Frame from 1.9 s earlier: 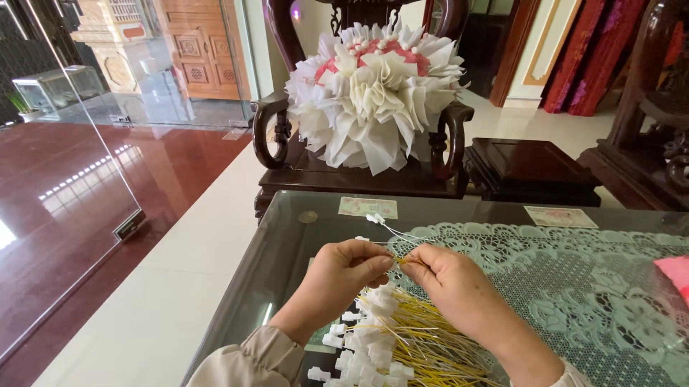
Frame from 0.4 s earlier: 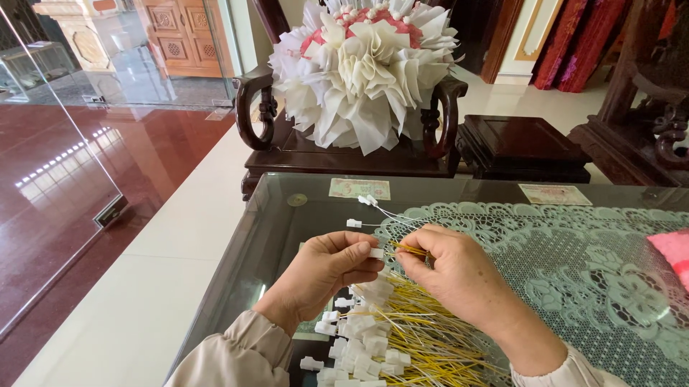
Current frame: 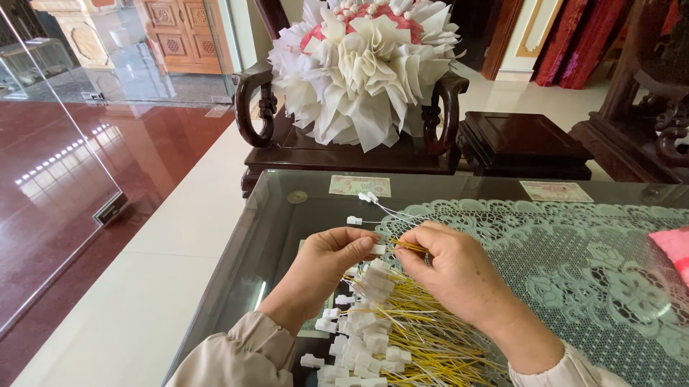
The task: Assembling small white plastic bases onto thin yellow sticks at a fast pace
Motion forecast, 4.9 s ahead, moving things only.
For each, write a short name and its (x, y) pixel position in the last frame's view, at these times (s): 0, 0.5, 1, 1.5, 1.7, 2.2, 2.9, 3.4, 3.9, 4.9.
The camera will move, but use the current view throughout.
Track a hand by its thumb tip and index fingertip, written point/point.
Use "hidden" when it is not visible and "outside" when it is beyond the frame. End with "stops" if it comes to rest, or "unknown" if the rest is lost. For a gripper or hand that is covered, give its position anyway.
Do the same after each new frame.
bunch of thin yellow sticks: (411, 246) (411, 246) (417, 239) (420, 243) (417, 241) (416, 240) (418, 241) (417, 242) (416, 242) (429, 227)
left hand: (372, 241)/(378, 240) (373, 242)/(379, 241) (366, 240)/(374, 238) (362, 237)/(370, 235) (364, 237)/(370, 236) (366, 238)/(371, 236) (366, 238)/(372, 236) (370, 240)/(374, 238) (371, 241)/(375, 239) (355, 225)/(355, 207)
right hand: (401, 252)/(411, 263) (399, 252)/(406, 264) (405, 246)/(411, 257) (408, 245)/(409, 255) (408, 244)/(410, 257) (408, 247)/(413, 260) (411, 245)/(416, 261) (409, 246)/(414, 260) (407, 248)/(413, 263) (424, 237)/(410, 232)

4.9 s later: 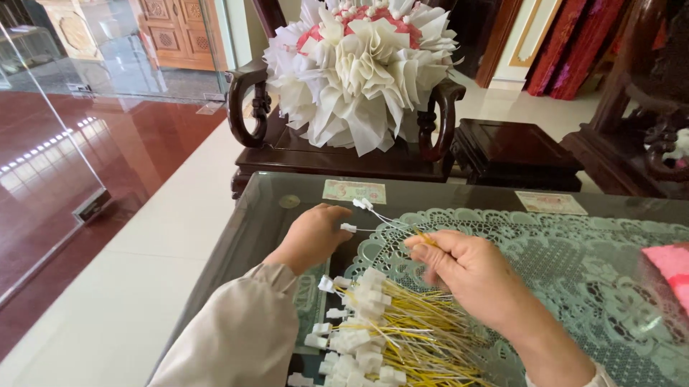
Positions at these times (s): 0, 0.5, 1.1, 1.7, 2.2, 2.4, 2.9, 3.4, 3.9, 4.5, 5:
bunch of thin yellow sticks: (426, 239) (414, 242) (396, 259) (420, 254) (417, 254) (417, 257) (409, 263) (416, 254) (425, 236) (412, 241) (407, 247)
white plastic base with wire: (348, 228) (349, 230) (373, 257) (370, 259) (371, 256) (376, 258) (381, 265) stops
white plastic base with wire: (358, 203) (358, 203) (358, 203) (358, 203) (358, 203) (358, 203) (358, 203) (358, 203) (366, 214) (366, 227) (366, 245)
left hand: (348, 233)/(349, 213) (361, 239)/(363, 240) (374, 258)/(376, 258) (367, 259)/(374, 254) (369, 260)/(373, 251) (370, 261)/(376, 252) (376, 267)/(380, 260) (351, 212)/(360, 201) (357, 213)/(361, 212) (365, 231)/(370, 230) (370, 246)/(374, 237)
right hand: (422, 249)/(406, 243) (410, 251)/(410, 263) (393, 265)/(393, 275) (412, 259)/(412, 270) (411, 259)/(415, 275) (407, 262)/(411, 275) (398, 265)/(398, 277) (413, 259)/(406, 268) (428, 244)/(431, 258) (419, 249)/(420, 264) (408, 257)/(402, 253)

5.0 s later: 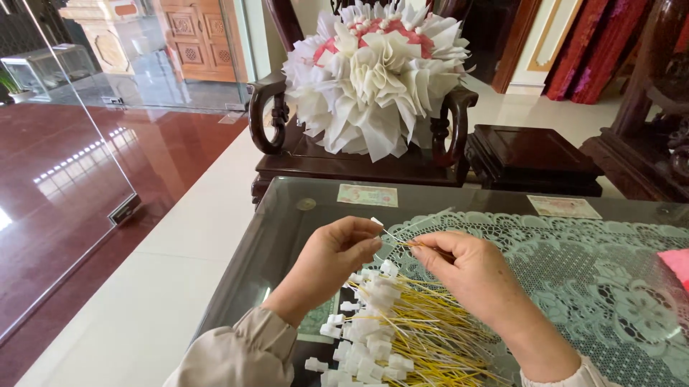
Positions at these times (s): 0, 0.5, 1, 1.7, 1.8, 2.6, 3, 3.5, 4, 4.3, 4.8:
bunch of thin yellow sticks: (415, 244) (419, 255) (431, 251) (429, 253) (428, 254) (422, 260) (413, 256) (464, 207) (421, 235) (409, 252) (416, 251)
white plastic base with wire: (376, 241) (389, 249) (384, 254) (388, 255) (389, 256) (396, 263) (393, 263) stops
white plastic base with wire: (377, 223) (377, 223) (377, 223) (377, 223) (377, 223) (377, 223) (377, 223) (380, 222) (379, 227) (373, 252) (378, 253)
left hand: (380, 243)/(384, 234) (386, 251)/(393, 248) (379, 254)/(386, 242) (383, 255)/(384, 244) (384, 256)/(385, 245) (391, 265)/(392, 256) (389, 266)/(390, 256) (373, 226)/(378, 211) (374, 228)/(378, 228) (370, 248)/(378, 247) (372, 250)/(381, 247)
right hand: (415, 253)/(410, 250) (405, 259)/(404, 262) (419, 251)/(417, 255) (417, 254)/(415, 262) (416, 255)/(414, 263) (413, 261)/(414, 273) (411, 249)/(405, 264) (462, 222)/(458, 230) (430, 244)/(422, 238) (411, 256)/(410, 262) (416, 254)/(415, 258)

